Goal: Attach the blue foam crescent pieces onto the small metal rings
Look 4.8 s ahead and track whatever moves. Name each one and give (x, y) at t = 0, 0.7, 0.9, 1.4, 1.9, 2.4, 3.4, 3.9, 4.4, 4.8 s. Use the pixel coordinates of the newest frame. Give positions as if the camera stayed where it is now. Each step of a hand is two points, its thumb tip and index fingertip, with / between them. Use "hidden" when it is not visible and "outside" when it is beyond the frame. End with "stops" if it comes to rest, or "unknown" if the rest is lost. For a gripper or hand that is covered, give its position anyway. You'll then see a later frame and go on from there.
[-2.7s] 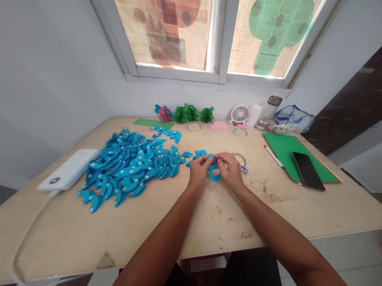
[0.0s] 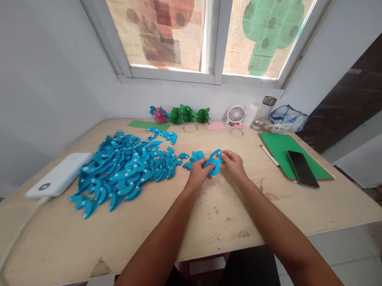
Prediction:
blue foam crescent assembly: (214, 162) (213, 164) (209, 162) (208, 160) (208, 160) (209, 161) (205, 158) stops
left hand: (216, 165)/(216, 164) (214, 162)/(212, 167) (209, 161)/(209, 167) (210, 164)/(209, 162) (211, 164)/(210, 163) (211, 164)/(209, 164) (209, 160)/(209, 158) (212, 162)/(207, 159) (212, 159)/(209, 158) (213, 159)/(210, 160)
right hand: (220, 154)/(218, 155) (220, 156)/(218, 158) (228, 150)/(223, 154) (228, 159)/(224, 158) (226, 159)/(225, 160) (226, 159)/(225, 159) (227, 158)/(226, 160) (225, 152)/(225, 154) (211, 160)/(213, 161) (211, 160)/(213, 161)

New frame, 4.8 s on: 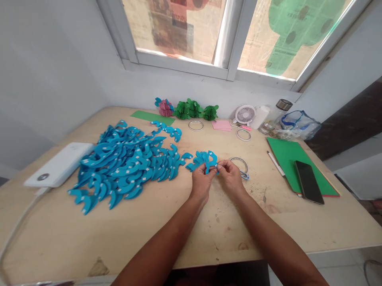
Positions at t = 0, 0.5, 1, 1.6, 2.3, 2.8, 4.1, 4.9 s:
blue foam crescent assembly: (211, 161) (211, 162) (211, 162) (212, 162) (218, 165) (221, 166) (205, 164) (210, 164)
left hand: (219, 167)/(216, 166) (219, 167)/(216, 166) (215, 167)/(214, 160) (216, 166)/(215, 162) (217, 166)/(217, 169) (223, 170)/(220, 173) (206, 173)/(203, 168) (208, 167)/(208, 169)

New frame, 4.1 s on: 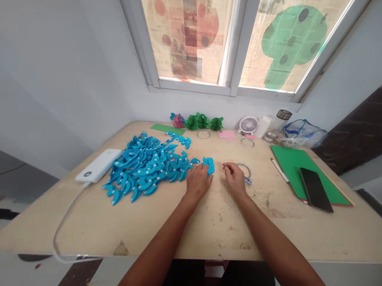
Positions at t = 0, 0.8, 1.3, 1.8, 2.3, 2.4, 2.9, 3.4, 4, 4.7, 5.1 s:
blue foam crescent assembly: (209, 168) (216, 167) (220, 169) (221, 166) (221, 164) (220, 164) (215, 165) (217, 166) (217, 167) (223, 169) (224, 168)
small thread snips: (247, 180) (247, 180) (247, 180) (247, 180) (247, 180) (247, 180) (247, 180) (247, 180) (237, 173) (256, 165) (250, 168)
left hand: (210, 175)/(208, 171) (212, 170)/(212, 172) (220, 169)/(216, 167) (218, 170)/(217, 165) (218, 170)/(217, 166) (217, 169)/(218, 166) (214, 169)/(216, 163) (213, 169)/(218, 165) (214, 170)/(220, 168) (218, 172)/(223, 170) (219, 173)/(225, 172)
right hand: (226, 168)/(222, 166) (225, 170)/(220, 167) (224, 169)/(221, 167) (225, 166)/(225, 169) (224, 167)/(224, 173) (224, 168)/(224, 175) (228, 169)/(226, 178) (233, 164)/(229, 164) (237, 175)/(239, 173) (257, 165)/(254, 166) (249, 173)/(253, 167)

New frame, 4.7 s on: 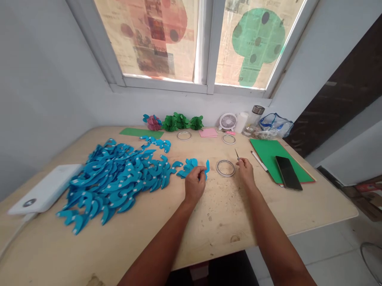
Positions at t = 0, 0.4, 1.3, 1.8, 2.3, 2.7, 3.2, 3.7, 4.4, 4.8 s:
blue foam crescent assembly: (207, 168) (208, 167) hidden hidden (211, 177) stops
small thread snips: (239, 160) (234, 163) (230, 162) (234, 158) (228, 161) (227, 163) (228, 161) (224, 163) stops
thin white tape ring: (226, 168) (226, 168) (221, 170) (217, 166) (216, 167) (215, 165) stops
left hand: (203, 173)/(208, 170) (204, 173)/(210, 171) (221, 182)/(226, 175) (218, 179)/(222, 175) (221, 178)/(219, 175) (220, 176)/(218, 177) (213, 171)/(214, 171) stops
right hand: (239, 159)/(237, 161) (233, 168)/(236, 162) (230, 166)/(231, 158) (228, 164)/(228, 158) (220, 169)/(222, 159) (219, 169)/(222, 159) (226, 165)/(225, 158) (224, 165)/(220, 167) stops

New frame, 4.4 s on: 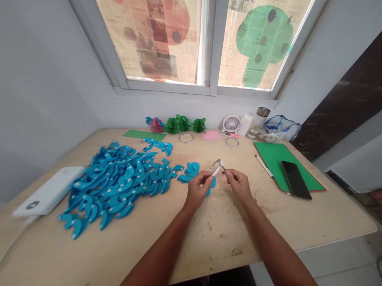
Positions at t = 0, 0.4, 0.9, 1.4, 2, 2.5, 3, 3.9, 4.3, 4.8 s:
thin white tape ring: (215, 169) (215, 170) (213, 169) (211, 174) (210, 175) (212, 174) (212, 175) (211, 176) stops
left hand: (214, 178)/(214, 178) (213, 178)/(214, 178) (212, 178)/(213, 177) (212, 177)/(212, 173) (209, 175)/(213, 168) (212, 178)/(216, 171) (213, 179)/(217, 171) (213, 179)/(218, 172) (214, 179)/(218, 172) (211, 178)/(214, 170)

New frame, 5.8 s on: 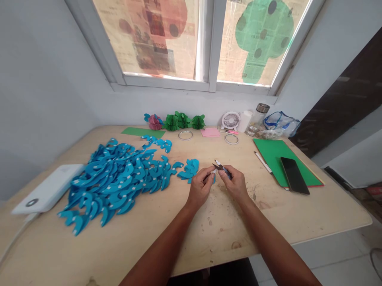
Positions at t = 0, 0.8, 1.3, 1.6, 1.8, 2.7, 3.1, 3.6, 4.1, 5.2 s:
small thread snips: (221, 168) (221, 169) (221, 170) (221, 170) (222, 170) (221, 169) (222, 169) (229, 165) (229, 166) (213, 174)
thin white tape ring: (211, 174) (208, 169) (209, 170) (209, 170) (210, 170) (210, 170) (209, 169) (215, 172) (226, 174) (231, 172)
left hand: (214, 176)/(217, 168) (208, 171)/(209, 164) (209, 172)/(210, 166) (210, 171)/(210, 166) (210, 172)/(210, 167) (210, 171)/(210, 166) (211, 172)/(211, 167) (219, 174)/(219, 168) (224, 173)/(226, 170) (209, 175)/(213, 172)
right hand: (220, 172)/(218, 171) (219, 173)/(217, 172) (219, 173)/(217, 173) (219, 173)/(217, 173) (219, 173)/(217, 173) (219, 173)/(217, 174) (220, 172)/(219, 174) (228, 168)/(229, 166) (228, 169)/(229, 166) (214, 179)/(215, 176)

